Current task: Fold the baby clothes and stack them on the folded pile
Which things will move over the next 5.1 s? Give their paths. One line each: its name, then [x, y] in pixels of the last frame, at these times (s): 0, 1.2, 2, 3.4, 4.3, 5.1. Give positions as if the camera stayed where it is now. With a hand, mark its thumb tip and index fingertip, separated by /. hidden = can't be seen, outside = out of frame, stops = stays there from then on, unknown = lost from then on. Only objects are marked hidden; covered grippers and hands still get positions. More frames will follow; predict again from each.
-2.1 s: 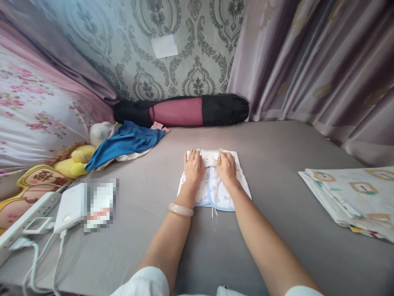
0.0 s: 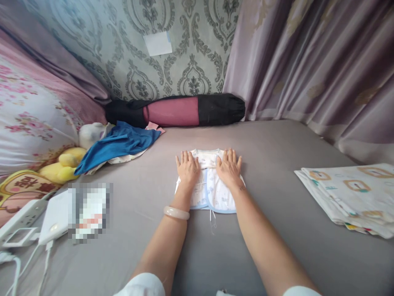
white baby top with blue trim: [209, 181] [211, 180] [211, 180] [211, 183] [212, 176] [211, 168]
left hand: [196, 159]/[191, 154] [205, 186]/[204, 174] [201, 196]/[196, 180] [186, 201]/[184, 193] [187, 189]/[187, 177] [191, 165]/[191, 160]
right hand: [219, 159]/[225, 152] [209, 183]/[210, 169] unknown

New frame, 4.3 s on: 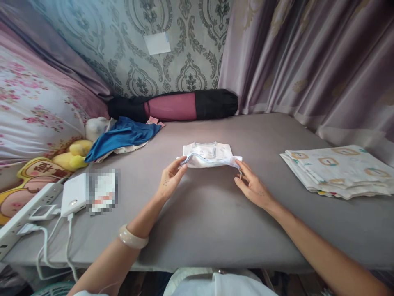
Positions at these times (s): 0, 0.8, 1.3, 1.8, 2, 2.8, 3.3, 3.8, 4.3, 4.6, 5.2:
left hand: [188, 166]/[187, 158] [190, 150]/[190, 147] [193, 153]/[192, 144] [191, 150]/[187, 145] [189, 151]/[186, 145] [209, 157]/[205, 149] [209, 157]/[204, 149] [209, 157]/[199, 147] [198, 153]/[190, 149] [190, 153]/[188, 152] [203, 151]/[205, 144]
right hand: [236, 177]/[235, 159] [222, 165]/[228, 148] [226, 154]/[228, 146] [229, 148]/[230, 151] [231, 148]/[231, 150] [205, 145]/[208, 140] [206, 146]/[205, 138] [208, 142]/[203, 137] [221, 143]/[221, 145] [228, 144]/[228, 144] [206, 150]/[204, 145]

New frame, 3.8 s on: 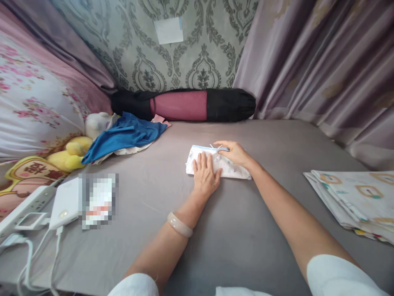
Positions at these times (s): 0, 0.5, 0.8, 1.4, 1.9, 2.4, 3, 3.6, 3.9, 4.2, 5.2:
left hand: [220, 169]/[208, 155] [207, 163]/[197, 157] [198, 161]/[195, 160] [213, 162]/[215, 153] [214, 162]/[212, 155] [206, 160]/[201, 152] [196, 159]/[192, 152] [205, 160]/[199, 152] [205, 160]/[199, 153] [213, 162]/[209, 154] [209, 159]/[211, 154]
right hand: [219, 152]/[213, 145] [233, 153]/[233, 154] [241, 154]/[240, 154] [217, 161]/[214, 153] [217, 163]/[215, 155] [224, 162]/[227, 153] [236, 160]/[243, 153] [227, 161]/[233, 153] [228, 161]/[234, 154] [222, 162]/[226, 153] [218, 163]/[219, 155]

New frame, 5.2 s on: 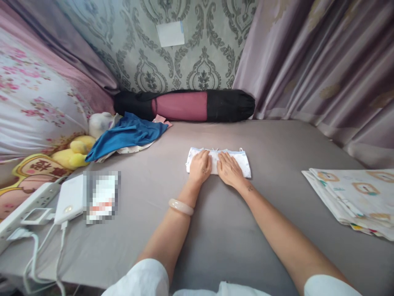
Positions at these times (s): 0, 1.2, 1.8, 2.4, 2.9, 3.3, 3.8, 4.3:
left hand: [209, 157]/[211, 152] [180, 158]/[182, 152] [179, 157]/[179, 152] [173, 157]/[172, 152] [179, 155]/[180, 151] [189, 156]/[192, 151] [199, 161]/[203, 157] [207, 163]/[207, 157]
right hand: [218, 161]/[218, 154] [201, 159]/[204, 150] [193, 158]/[197, 150] [185, 159]/[189, 151] [193, 160]/[196, 150] [196, 160]/[199, 152] [207, 159]/[209, 151] [217, 159]/[219, 152]

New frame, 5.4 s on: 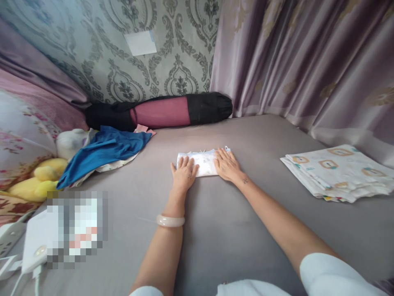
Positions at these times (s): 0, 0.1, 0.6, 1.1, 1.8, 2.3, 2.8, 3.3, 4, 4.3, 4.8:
white baby top with blue trim: [206, 164] [206, 163] [207, 163] [208, 164] [207, 164] [207, 163] [206, 147] [208, 170] stops
left hand: [197, 166]/[196, 160] [197, 166]/[196, 160] [196, 164]/[194, 159] [186, 156]/[188, 155] [186, 159]/[187, 155] [185, 157]/[186, 152] [180, 144]/[183, 140] [181, 178]/[190, 175] [197, 175]/[195, 171] [206, 169]/[205, 159] [207, 169]/[205, 161]
right hand: [215, 160]/[215, 152] [216, 160]/[217, 151] [220, 158]/[223, 150] [223, 153]/[221, 152] [223, 155]/[221, 154] [225, 151]/[223, 149] [232, 143]/[227, 140] [239, 172]/[230, 172] [226, 171]/[218, 168] [209, 168]/[206, 158] [209, 169]/[205, 160]

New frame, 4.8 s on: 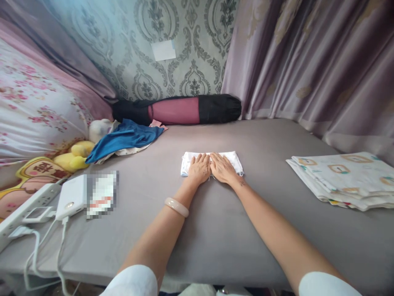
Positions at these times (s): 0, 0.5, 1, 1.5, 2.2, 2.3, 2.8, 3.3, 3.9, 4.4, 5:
left hand: [210, 162]/[209, 156] [206, 161]/[205, 155] [205, 159]/[203, 154] [206, 161]/[204, 156] [201, 161]/[198, 155] [201, 162]/[198, 156] [198, 161]/[195, 155] [195, 160]/[191, 153] [190, 155]/[187, 152] [179, 154]/[181, 153] [175, 152]/[178, 152]
right hand: [212, 163]/[210, 155] [210, 163]/[207, 154] [212, 160]/[212, 152] [213, 160]/[215, 153] [217, 160]/[222, 153] [217, 160]/[223, 154] [223, 159]/[229, 153] [227, 158]/[234, 152] [223, 158]/[228, 151] [219, 159]/[223, 153] [210, 159]/[213, 154]

